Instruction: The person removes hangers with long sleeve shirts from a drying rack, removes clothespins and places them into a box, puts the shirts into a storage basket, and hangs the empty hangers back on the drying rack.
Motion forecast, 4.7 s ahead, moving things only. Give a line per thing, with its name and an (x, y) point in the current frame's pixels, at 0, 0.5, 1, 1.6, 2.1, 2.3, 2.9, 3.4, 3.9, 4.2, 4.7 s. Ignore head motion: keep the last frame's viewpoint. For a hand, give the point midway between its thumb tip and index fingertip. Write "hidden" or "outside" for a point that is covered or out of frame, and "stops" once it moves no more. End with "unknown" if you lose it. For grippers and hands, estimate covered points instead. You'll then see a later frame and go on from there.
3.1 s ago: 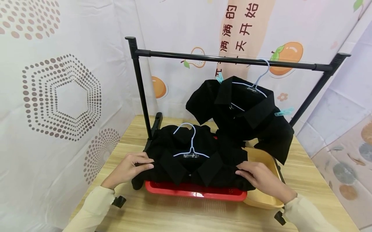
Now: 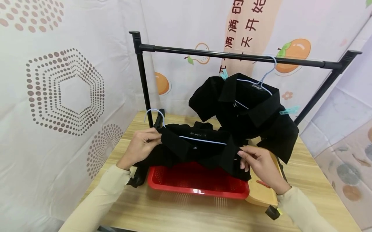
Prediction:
light blue wire hanger: (164, 141) (167, 142) (167, 142) (170, 143) (165, 140) (164, 139) (173, 145) (171, 143) (170, 143) (172, 144) (175, 145)
left hand: (162, 141) (165, 142) (163, 143) (165, 143) (162, 140) (162, 140) (170, 144) (167, 143) (167, 143) (168, 144) (169, 145)

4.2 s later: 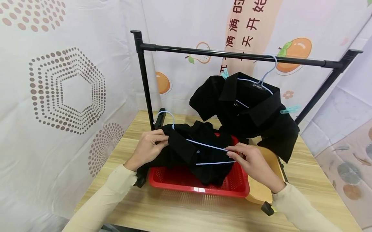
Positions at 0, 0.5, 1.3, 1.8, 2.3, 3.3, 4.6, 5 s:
light blue wire hanger: (173, 143) (176, 144) (191, 147) (204, 144) (213, 142) (221, 143) (230, 142) (232, 140)
left hand: (169, 143) (170, 143) (172, 145) (169, 147) (165, 147) (163, 149) (158, 157) (155, 153)
right hand: (227, 156) (226, 157) (240, 155) (252, 154) (260, 154) (268, 156) (276, 158) (277, 158)

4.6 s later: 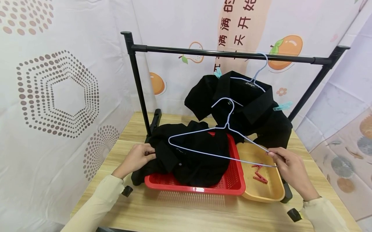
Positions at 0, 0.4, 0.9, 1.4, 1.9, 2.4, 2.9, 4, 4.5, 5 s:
light blue wire hanger: (225, 140) (227, 139) (228, 137) (229, 135) (228, 131) (221, 122) (215, 105) (194, 89) (190, 94) (189, 95)
right hand: (270, 155) (271, 155) (272, 154) (271, 153) (272, 149) (265, 141) (260, 125) (236, 106) (230, 112) (225, 118)

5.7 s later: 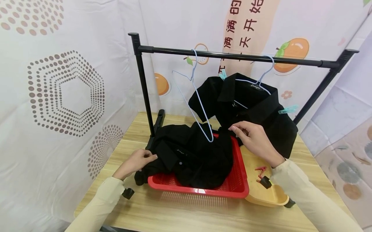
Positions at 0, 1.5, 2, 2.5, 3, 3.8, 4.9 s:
left hand: (151, 161) (149, 155) (165, 140) (177, 165) (153, 147) (153, 142) (167, 141)
right hand: (232, 130) (229, 151) (224, 140) (217, 162) (224, 144) (221, 142) (223, 160)

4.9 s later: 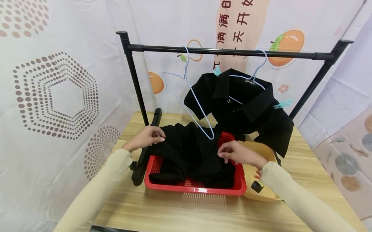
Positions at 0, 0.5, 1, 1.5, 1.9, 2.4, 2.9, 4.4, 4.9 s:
black collared shirt: (191, 155) (190, 154) (190, 153) (191, 152) (190, 156) (192, 159) (193, 155) (193, 153) (196, 162)
left hand: (163, 140) (161, 134) (160, 129) (165, 123) (178, 155) (171, 146) (158, 136) (167, 142) (163, 178)
right hand: (219, 157) (216, 134) (215, 134) (217, 131) (219, 164) (216, 151) (207, 133) (218, 141) (232, 169)

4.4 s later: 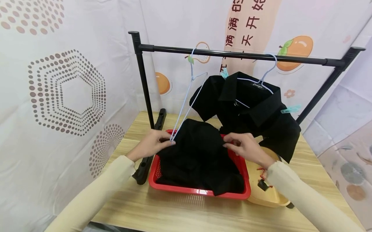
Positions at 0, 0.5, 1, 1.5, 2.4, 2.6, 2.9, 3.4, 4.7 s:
black collared shirt: (198, 157) (200, 165) stops
left hand: (173, 144) (167, 180) (182, 154) (174, 169) (167, 180) (169, 173) (164, 162) (153, 161) (154, 162)
right hand: (224, 146) (237, 175) (224, 163) (225, 172) (223, 183) (224, 178) (234, 164) (259, 146) (287, 133)

